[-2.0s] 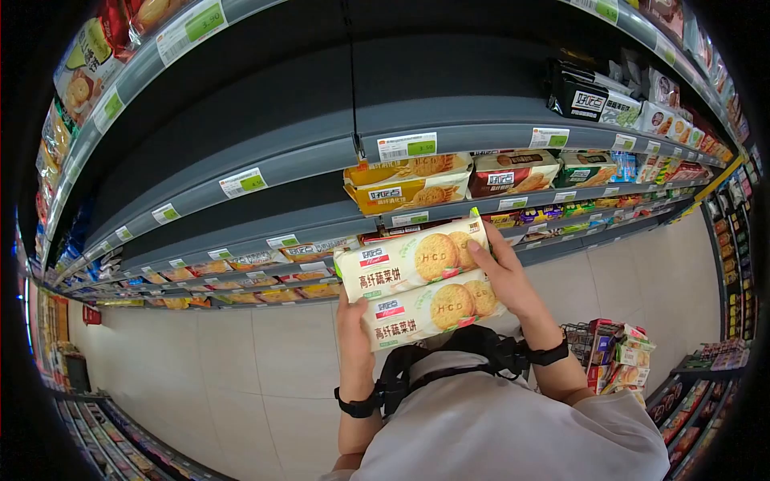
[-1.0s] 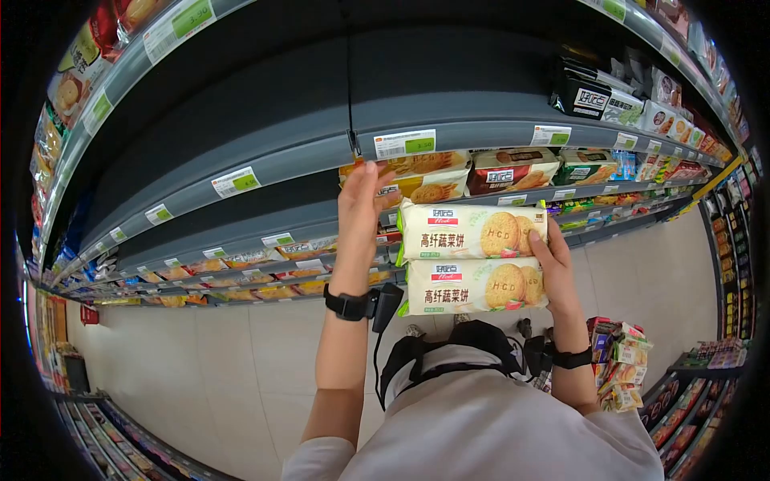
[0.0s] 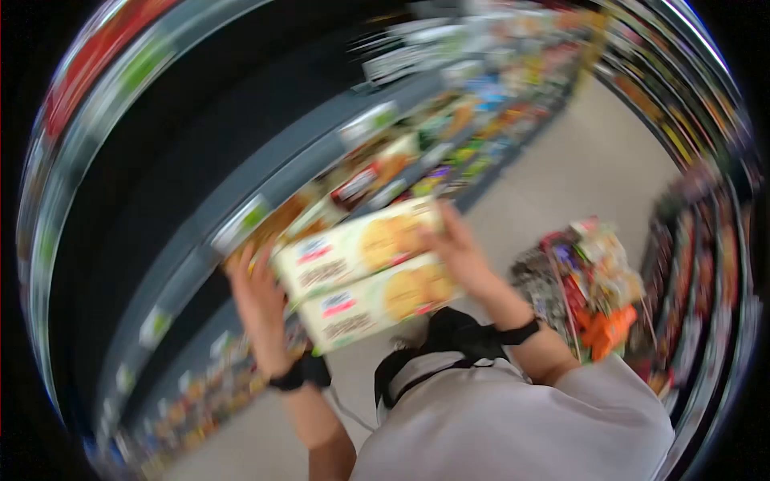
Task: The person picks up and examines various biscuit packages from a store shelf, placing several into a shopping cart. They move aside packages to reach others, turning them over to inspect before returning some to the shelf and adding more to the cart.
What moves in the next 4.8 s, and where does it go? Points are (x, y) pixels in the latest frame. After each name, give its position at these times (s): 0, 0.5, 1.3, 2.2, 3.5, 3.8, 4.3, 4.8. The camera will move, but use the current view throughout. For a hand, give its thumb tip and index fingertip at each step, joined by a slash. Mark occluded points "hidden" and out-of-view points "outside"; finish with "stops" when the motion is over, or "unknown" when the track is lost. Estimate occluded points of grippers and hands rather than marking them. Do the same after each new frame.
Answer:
pair of white-and-green biscuit packs: (367, 274) (488, 259) (636, 334) (624, 283) (593, 253) (591, 272) (565, 282) (520, 275)
white-and-green biscuit pack: hidden (640, 246) (615, 242) (643, 217) (632, 213) (638, 236) (589, 252) (522, 250)
left hand: (232, 264)/(253, 240) (432, 242)/(422, 235) (587, 249)/(580, 255) (612, 262)/(612, 270) (544, 227)/(556, 235) (559, 226)/(548, 234) (558, 237)/(546, 223) (468, 250)/(468, 237)
right hand: (419, 230)/(421, 204) (535, 243)/(537, 229) (656, 343)/(656, 343) (650, 286)/(649, 282) (625, 244)/(623, 237) (629, 250)/(620, 243) (603, 258)/(598, 247) (551, 236)/(544, 222)

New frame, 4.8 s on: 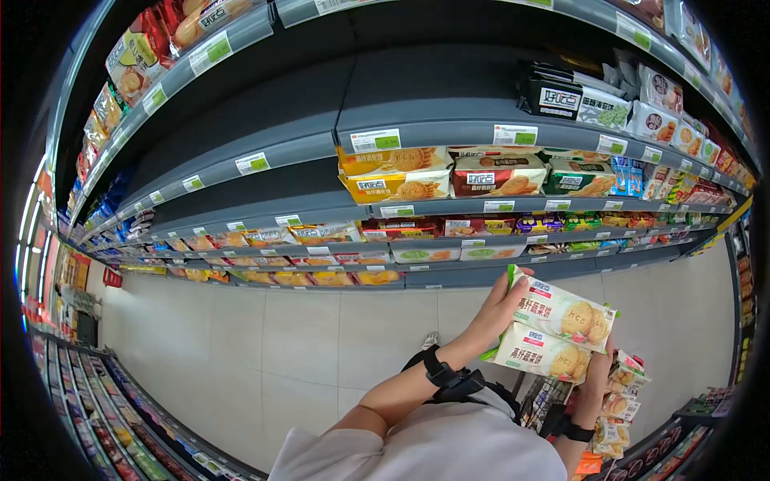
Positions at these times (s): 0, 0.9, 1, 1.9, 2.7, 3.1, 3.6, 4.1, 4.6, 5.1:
pair of white-and-green biscuit packs: (547, 345) (501, 300) (499, 295) (497, 293) (533, 300) (534, 298) (543, 307) (559, 407) (580, 462) (562, 476)
white-and-green biscuit pack: (562, 311) (464, 237) (447, 225) (360, 233) (366, 199) (378, 206) (532, 240) (622, 397) (629, 474) outside
left hand: (523, 281)/(531, 274) (429, 219)/(438, 215) (408, 212)/(419, 210) (382, 197)/(420, 210) (430, 180)/(446, 192) (444, 183)/(465, 197) (474, 182)/(494, 187) (600, 379)/(606, 379) (637, 422)/(645, 428) (624, 460)/(621, 455)
right hand: (595, 331)/(598, 318) (558, 276)/(556, 265) (557, 272)/(554, 258) (561, 285)/(562, 268) (589, 302)/(588, 286) (590, 300)/(588, 283) (594, 321)/(598, 309) (617, 430)/(622, 418) outside/(618, 477) outside

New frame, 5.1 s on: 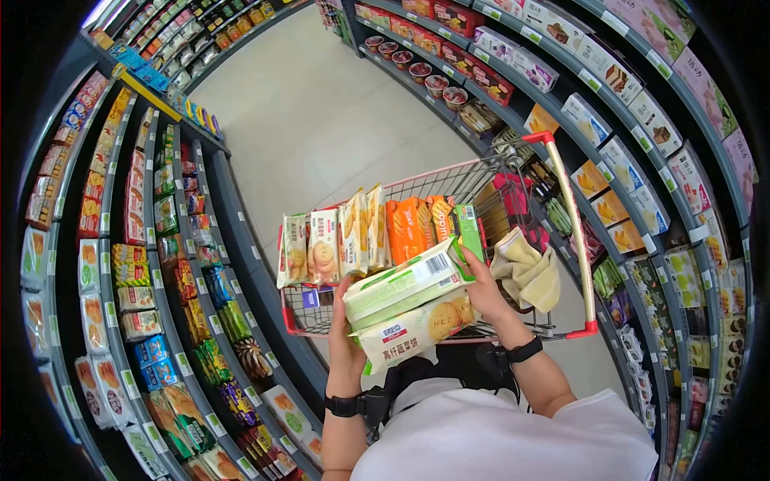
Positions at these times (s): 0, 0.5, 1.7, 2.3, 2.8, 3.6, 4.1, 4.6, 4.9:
pair of white-and-green biscuit packs: (416, 325) (435, 306) (433, 310) (463, 234) (446, 233) stops
white-and-green biscuit pack: (407, 284) (425, 268) (417, 277) (477, 229) stops
white-and-yellow biscuit pack: (353, 233) (353, 233) (353, 233) (354, 235) (346, 238) (270, 365) (235, 399) (219, 417) (218, 418)
left hand: (339, 301)/(346, 279) (383, 279)/(365, 256) (377, 283)/(361, 268) (368, 274)/(345, 269) (335, 266)/(342, 267) (220, 422)/(237, 398) (213, 449)/(202, 427) (164, 457)/(162, 436) (164, 459)/(162, 437)
right hand: (455, 285)/(452, 246) (515, 247)/(474, 233) (455, 266)/(447, 258) (480, 252)/(470, 256) (465, 243)/(455, 247) (282, 358)/(268, 322) (238, 435)/(198, 380) outside/(238, 447) outside/(240, 446)

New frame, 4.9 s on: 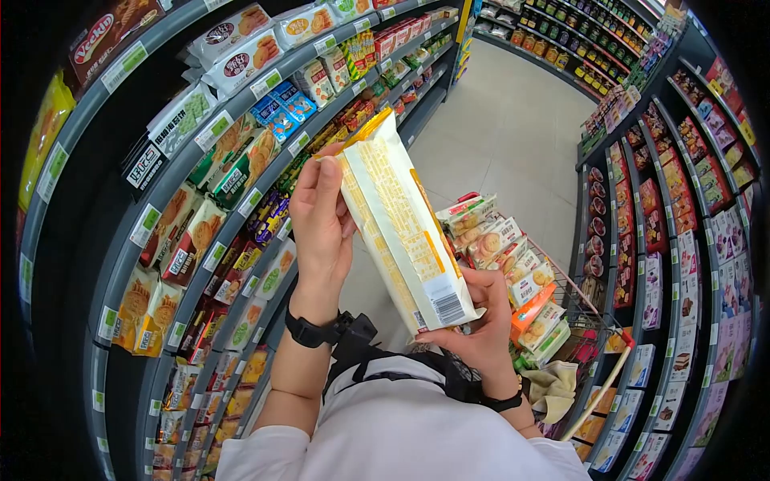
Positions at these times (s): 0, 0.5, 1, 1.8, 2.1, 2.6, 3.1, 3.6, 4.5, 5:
white-and-yellow biscuit pack: (403, 225) (406, 223) (413, 214) (416, 216) (347, 231) (191, 327) (177, 300) (189, 294) (200, 239) (131, 244)
left hand: (325, 158)/(345, 150) (332, 155)/(349, 144) (346, 150)/(357, 141) (358, 167)/(352, 152) (281, 219)/(280, 204) (174, 361)/(168, 348) (125, 345)/(122, 330) (109, 337)/(114, 327) (134, 260)/(169, 253) (101, 299)/(114, 288)
right hand: (417, 336)/(458, 274) (417, 335)/(459, 271) (424, 323)/(467, 257) (436, 314)/(477, 248) (407, 304)/(433, 229) (222, 314)/(225, 269) (180, 289)/(186, 259) (205, 262)/(213, 233) (225, 193)/(228, 175) (159, 204)/(157, 176)

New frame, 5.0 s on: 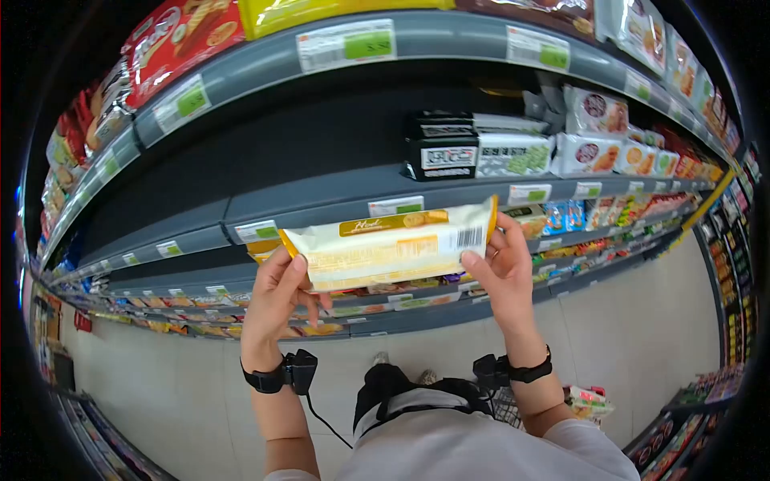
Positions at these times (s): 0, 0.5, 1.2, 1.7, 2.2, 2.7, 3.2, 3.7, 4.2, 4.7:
white-and-yellow biscuit pack: (391, 245) (326, 198) (365, 175) (374, 180) stops
white-and-yellow biscuit pack: outside outside outside outside outside outside hidden hidden (654, 382) (378, 213)
left hand: (297, 256)/(322, 254) (248, 207)/(257, 181) (312, 177)/(295, 142) (345, 234)/(333, 201) (538, 427)/(547, 423) outside (608, 471)/(606, 468) (587, 456)/(606, 420) (512, 404)/(531, 338) (349, 347)/(350, 268)
right hand: (467, 253)/(483, 215) (395, 224)/(411, 190) (366, 219)/(396, 210) (438, 230)/(432, 234) (568, 456)/(567, 461) outside outside (637, 467)/(630, 449) (635, 335)/(621, 314) (478, 247)/(460, 226)

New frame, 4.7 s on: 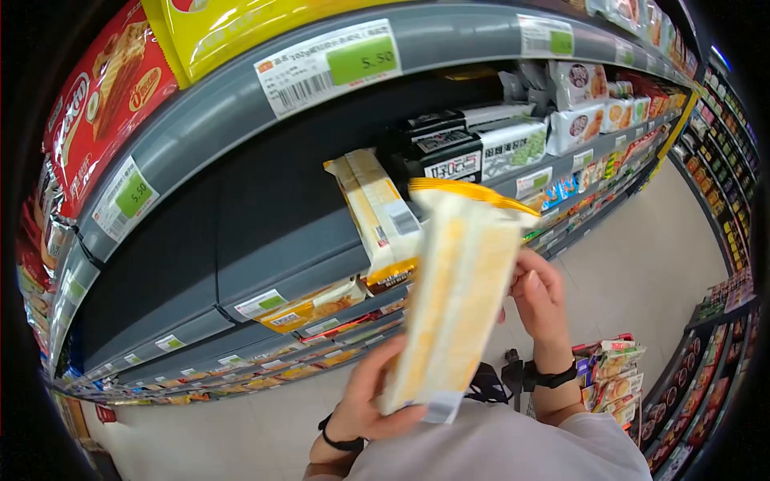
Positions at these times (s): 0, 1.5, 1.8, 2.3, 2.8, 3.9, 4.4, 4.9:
white-and-yellow biscuit pack: (378, 214) (381, 212) (386, 211) (385, 215) (383, 214) (364, 224) hidden hidden
white-and-yellow biscuit pack: (457, 301) (324, 231) (323, 234) (325, 234) hidden (316, 244) hidden hidden
left hand: (424, 411)/(399, 334) (344, 285)/(294, 250) (345, 289)/(296, 252) (352, 286)/(305, 250) unknown
right hand: (527, 271)/(497, 250) (423, 270)/(417, 216) (425, 266)/(421, 211) (426, 268)/(417, 214) (423, 269)/(415, 216) (527, 259)/(518, 241) (633, 405)/(630, 401) (607, 431)/(601, 438)

